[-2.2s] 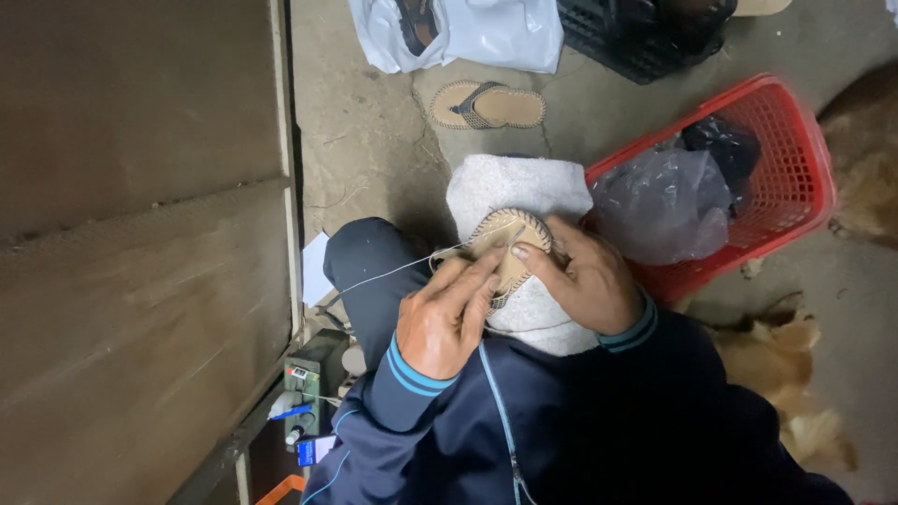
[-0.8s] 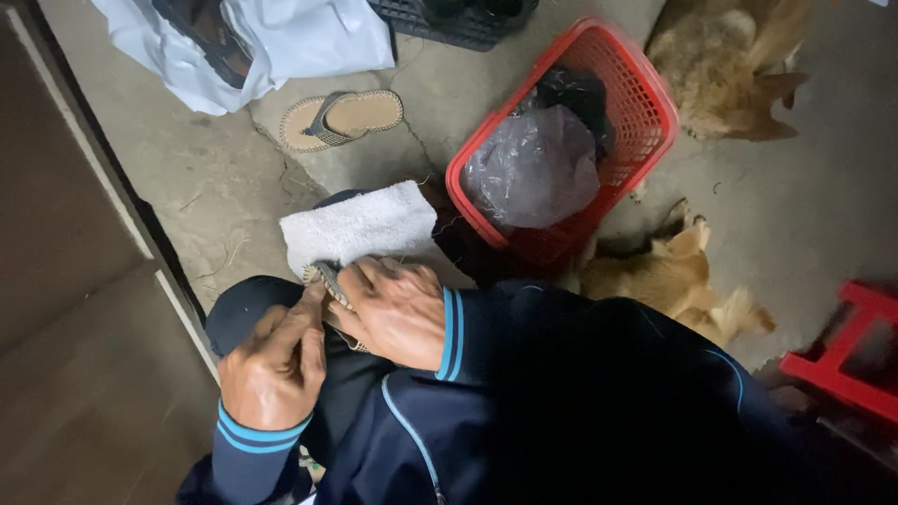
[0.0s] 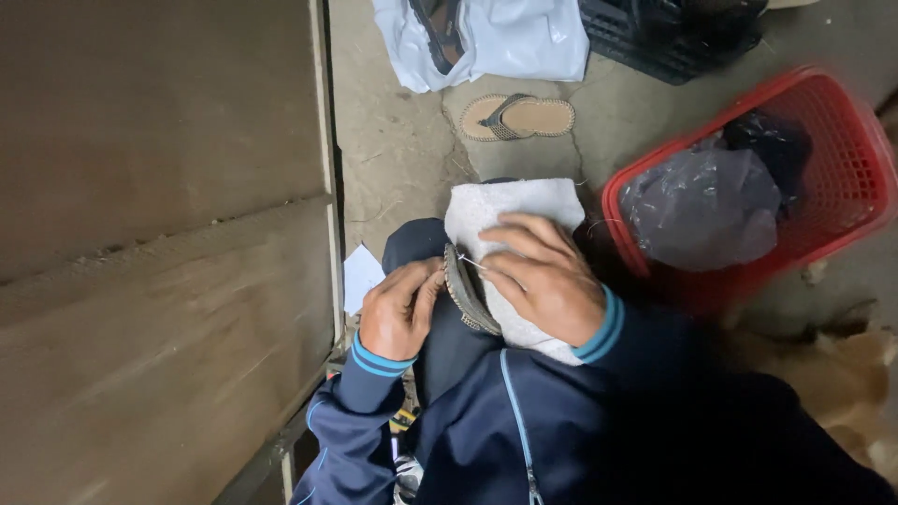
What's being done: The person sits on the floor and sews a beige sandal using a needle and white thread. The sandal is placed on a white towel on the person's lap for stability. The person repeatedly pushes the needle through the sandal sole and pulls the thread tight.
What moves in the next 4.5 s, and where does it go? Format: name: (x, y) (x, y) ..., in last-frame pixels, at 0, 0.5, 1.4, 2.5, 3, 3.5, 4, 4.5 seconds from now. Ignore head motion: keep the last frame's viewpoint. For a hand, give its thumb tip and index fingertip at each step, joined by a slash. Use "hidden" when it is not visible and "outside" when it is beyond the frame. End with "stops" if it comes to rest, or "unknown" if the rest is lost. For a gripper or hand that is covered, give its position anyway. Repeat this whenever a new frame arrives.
beige sandal with stitched edge: (467, 290) (469, 291) (458, 293) (475, 275) (486, 270) stops
wooden-handled sewing needle (awl): (452, 264) (457, 262) (369, 306) hidden hidden (440, 277) (450, 274) (287, 395)
white thread: (476, 264) (473, 256) (415, 281) (412, 280) (409, 282) (463, 259) (463, 245) (372, 303)
left hand: (441, 272)/(449, 271) (445, 272)/(452, 277) (391, 301)/(377, 320) (420, 309)/(429, 330) (469, 280)/(473, 277) (453, 269)/(445, 286) (462, 263)/(459, 262) (216, 377)/(235, 396)
right hand: (488, 269)/(484, 265) (497, 260)/(477, 249) (469, 267)/(451, 244) (484, 277)/(510, 272) (492, 267)/(524, 273) (495, 261)/(526, 272) (497, 261)/(529, 274) (505, 266)/(535, 271)

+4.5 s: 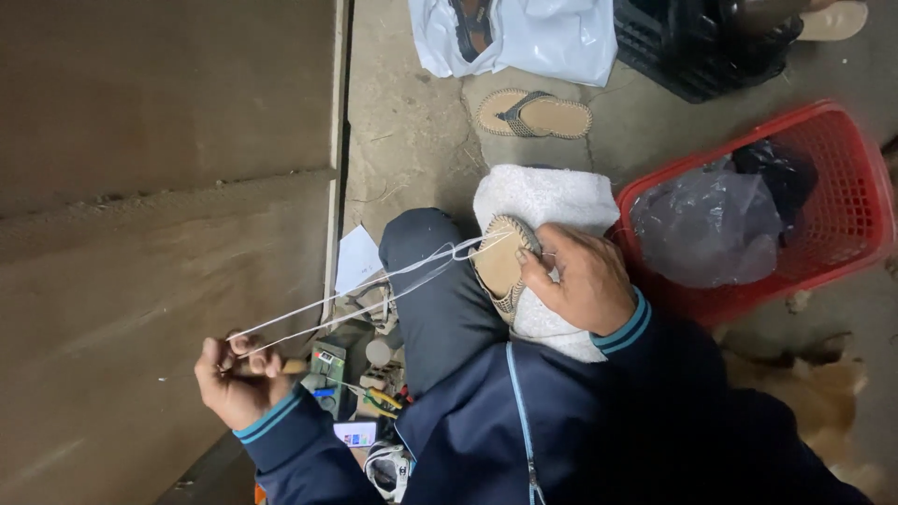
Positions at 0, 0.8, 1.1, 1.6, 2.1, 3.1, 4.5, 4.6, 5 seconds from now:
beige sandal with stitched edge: (504, 262) (508, 265) (511, 262) (512, 259) (512, 257) (549, 255) (504, 256) (506, 252) (506, 263)
wooden-handled sewing needle (awl): (285, 368) (480, 306) (495, 307) (504, 305) (510, 303) (527, 250) (490, 248) (489, 249) (483, 256)
white thread: (379, 283) (496, 268) (574, 227) (423, 277) (426, 280) (458, 254) (418, 251) stops
left hand: (213, 343)/(232, 364) (494, 288)/(501, 291) (505, 289)/(522, 267) (501, 285)/(526, 259) (503, 284)/(528, 260) (528, 279)/(537, 252) (475, 267)/(493, 258) stops
right hand: (527, 259)/(557, 267) (532, 260)/(548, 262) (703, 176)/(685, 202) (534, 296)/(537, 225) (542, 288)/(557, 263) (575, 247)/(585, 248) (506, 254)/(535, 262) (507, 253)/(536, 260) (500, 268)/(527, 259)

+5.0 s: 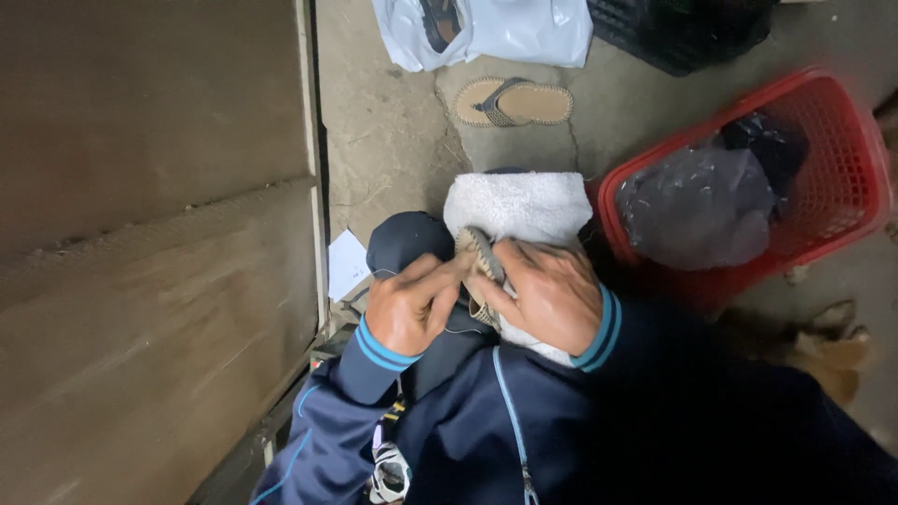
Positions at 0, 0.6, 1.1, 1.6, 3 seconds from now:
beige sandal with stitched edge: (480, 274) (463, 300) (461, 300) (465, 298) (442, 297)
wooden-handled sewing needle (awl): (457, 267) (448, 278) (446, 276) (456, 274) (397, 309)
white thread: (460, 330) (466, 275) (469, 279) (476, 265) (426, 285)
left hand: (454, 277)/(473, 265) (433, 288)/(448, 278) (434, 284)/(442, 287) (446, 280)/(453, 284) (408, 302)/(407, 320)
right hand: (476, 277)/(503, 265) (477, 281)/(473, 271) (496, 295)/(490, 293) (498, 271)/(481, 260) (491, 304)/(478, 316)

